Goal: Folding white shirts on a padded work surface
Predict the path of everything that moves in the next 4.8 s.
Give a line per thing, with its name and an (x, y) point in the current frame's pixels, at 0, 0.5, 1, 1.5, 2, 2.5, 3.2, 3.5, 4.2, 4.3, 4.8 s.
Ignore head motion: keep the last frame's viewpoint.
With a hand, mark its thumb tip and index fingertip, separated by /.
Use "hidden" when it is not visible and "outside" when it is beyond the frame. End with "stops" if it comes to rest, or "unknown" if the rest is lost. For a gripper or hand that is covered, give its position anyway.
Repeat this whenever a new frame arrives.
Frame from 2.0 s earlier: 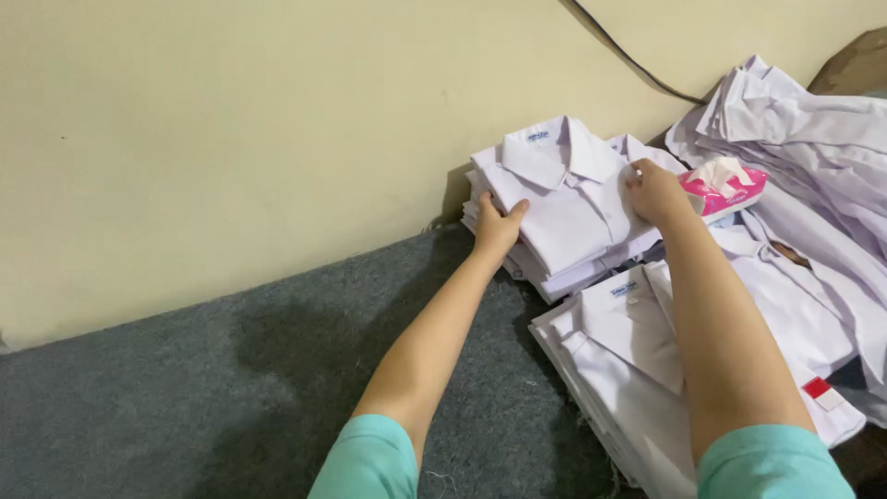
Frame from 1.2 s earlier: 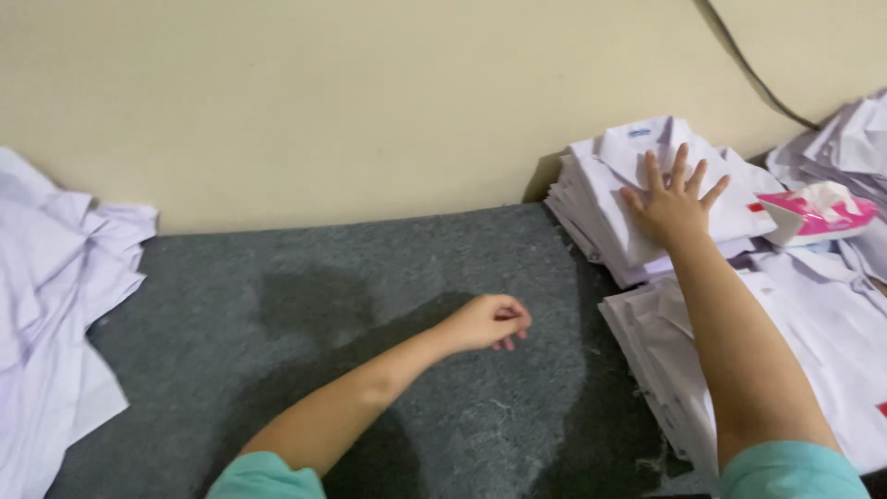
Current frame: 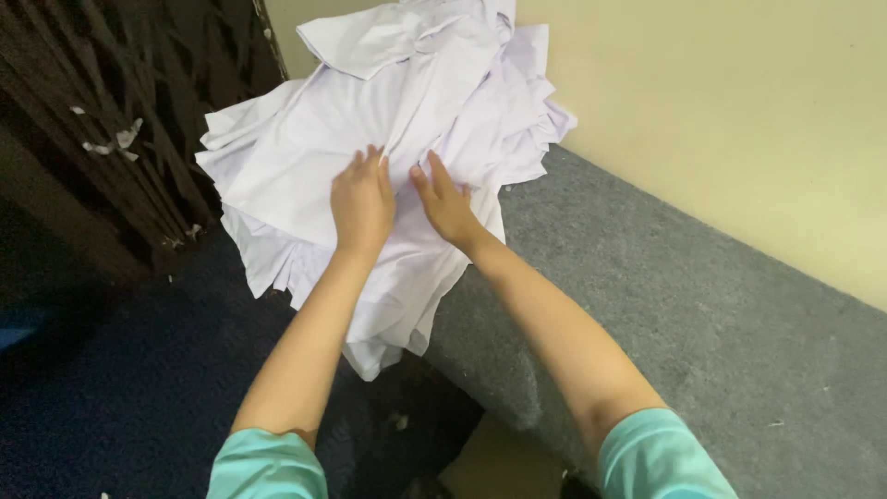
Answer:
white short-sleeved button shirt: (367, 132) (539, 199) (723, 303) (724, 308) (738, 333) (758, 340) (731, 401) (717, 403) (706, 396) (705, 393) (727, 345)
left hand: (385, 158)/(386, 148) (604, 336)/(604, 331) (564, 247)/(531, 207) (542, 252)/(538, 216) (423, 180)/(434, 155) (576, 311)/(559, 310) (492, 297)/(455, 327) (518, 338)/(486, 362) (499, 266)/(513, 275) (502, 242)/(519, 253) (570, 231)/(576, 217)
right hand: (411, 169)/(429, 154) (613, 230)/(609, 205) (852, 428)/(874, 386) (811, 460)/(799, 437) outside outside outside outside outside outside outside

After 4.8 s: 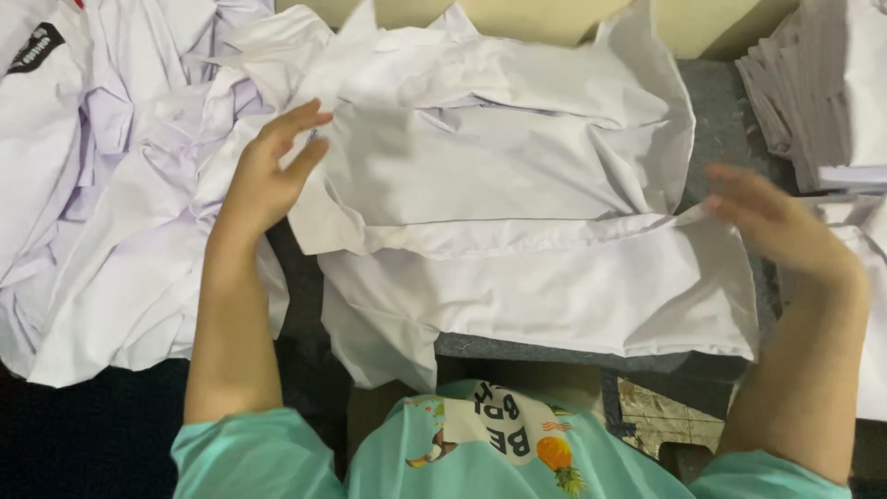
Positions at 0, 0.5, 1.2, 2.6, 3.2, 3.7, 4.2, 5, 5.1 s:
left hand: (323, 140)/(330, 118) (289, 252)/(320, 206) (311, 191)/(249, 138) (292, 265)/(277, 261) (296, 237)/(285, 235) (372, 196)/(370, 171) (428, 236)/(419, 219) (324, 206)/(303, 193) (319, 187)/(297, 176)
right hand: (712, 206)/(704, 174) (697, 256)/(727, 236) (709, 280)/(701, 268) (736, 330)/(740, 315) (734, 265)/(747, 273) (724, 208)/(743, 193) (739, 214)/(759, 191) (591, 366)/(592, 309) (575, 377)/(569, 310)

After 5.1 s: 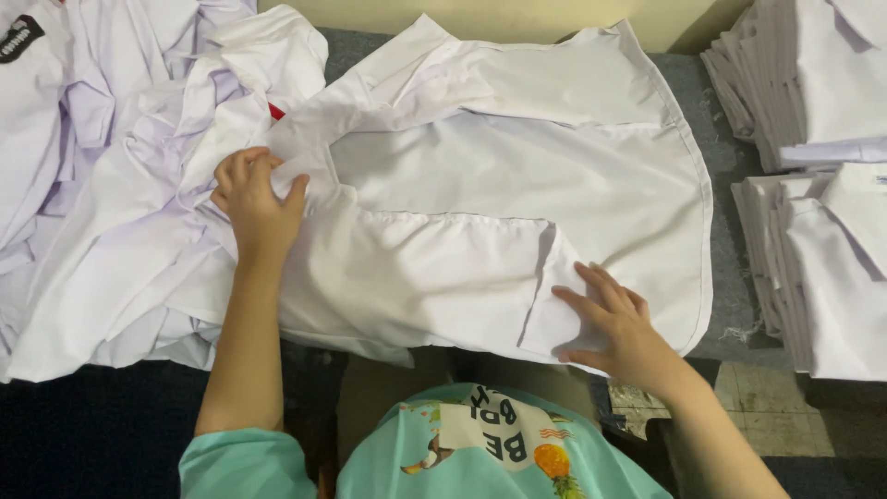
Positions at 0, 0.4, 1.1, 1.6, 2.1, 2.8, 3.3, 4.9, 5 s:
white short-sleeved button shirt: (492, 201) (492, 202) (490, 204) (492, 204) (491, 202) (489, 203) (484, 196) (517, 49) (519, 74)
left hand: (304, 184)/(281, 173) (295, 181)/(280, 166) (281, 243)/(258, 241) (272, 230)/(251, 231) (267, 233)/(271, 253) (312, 176)/(303, 166) (300, 174)/(277, 156) (213, 6)/(237, 5) (230, 60)/(260, 63)
right hand: (563, 360)/(553, 295) (668, 264)/(656, 270) (711, 283)/(704, 303) (717, 283)/(719, 290) (712, 288)/(722, 293) (698, 247)/(711, 228) (690, 236)/(700, 229) unknown

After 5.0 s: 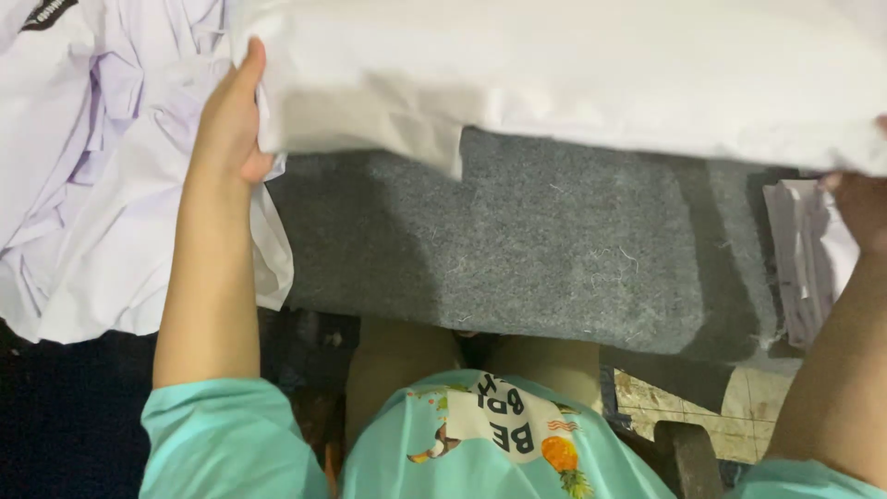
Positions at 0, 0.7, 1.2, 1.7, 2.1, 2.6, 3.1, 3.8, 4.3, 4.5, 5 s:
white short-sleeved button shirt: (547, 69) (511, 159) (509, 167) (509, 170) (512, 168) (511, 164) (521, 170) (519, 179) (515, 185) (519, 185) (514, 190)
left hand: (258, 44)/(287, 48) (364, 299)/(367, 297) (377, 319)/(393, 314) (389, 346)/(403, 328) (384, 360)/(394, 338) (328, 288)/(328, 288) (305, 279)/(309, 292) (307, 283)/(311, 290) (305, 286)/(307, 296) (308, 285)/(310, 296) (311, 284)/(304, 293)
right hand: (854, 178)/(851, 150) (726, 266)/(759, 247) (452, 357)/(466, 293) (470, 322)/(482, 301) (469, 349)/(454, 334) (732, 281)/(744, 280) (735, 298)/(742, 300) (743, 299)/(738, 300) (741, 318)/(732, 326) (730, 311)/(733, 327) (753, 311)/(755, 324)

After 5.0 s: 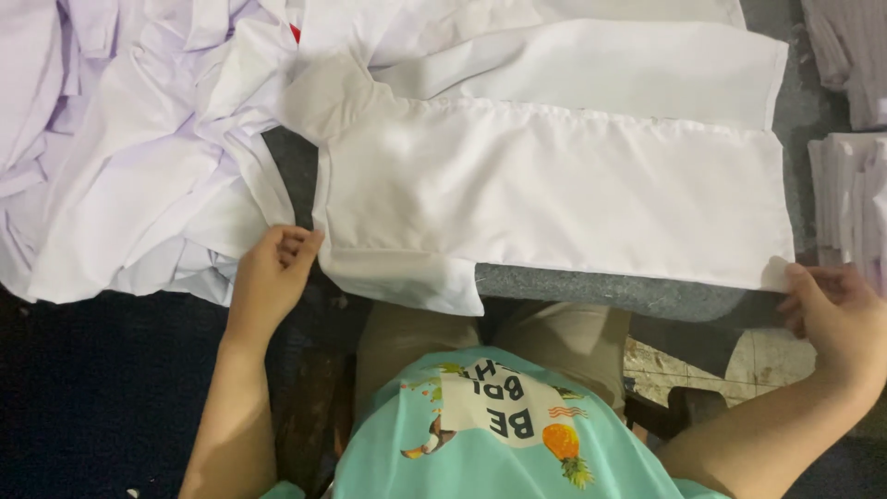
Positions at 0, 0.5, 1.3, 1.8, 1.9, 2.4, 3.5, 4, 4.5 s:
left hand: (320, 233)/(312, 243) (324, 129)/(317, 140) (315, 141)/(303, 150) (317, 152)/(269, 125) (323, 175)/(284, 164) (320, 200)/(304, 212) (326, 241)/(295, 211) (443, 199)/(429, 162) (393, 166)/(372, 144)
right hand: (795, 267)/(795, 281) (804, 265)/(803, 274) (766, 265)/(782, 303) (775, 272)/(791, 284) (772, 269)/(790, 284) (774, 269)/(788, 273) (648, 229)/(670, 215) (525, 217)/(524, 181) (749, 199)/(787, 181)

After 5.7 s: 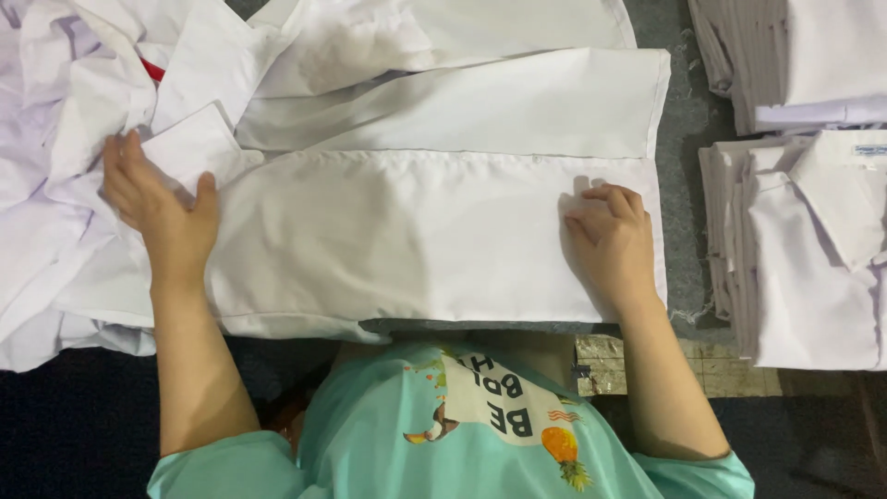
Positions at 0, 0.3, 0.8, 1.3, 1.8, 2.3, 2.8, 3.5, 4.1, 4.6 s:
white short-sleeved button shirt: (432, 159) (430, 162) (433, 166) (431, 172) (419, 175) (393, 169) (384, 169) (391, 166) (399, 167) (398, 164)
left hand: (205, 182)/(133, 136) (210, 184)/(129, 142) (207, 181)/(124, 151) (209, 182)/(109, 166) (199, 183)/(115, 161) stops
right hand: (568, 215)/(565, 217) (642, 219)/(638, 216) (573, 218)/(569, 217) (724, 211)/(703, 212) (439, 249)/(430, 242) (334, 252)/(324, 247) (341, 226)/(336, 230) (398, 190)/(392, 194) (423, 192)/(417, 196) (406, 193)/(408, 195)

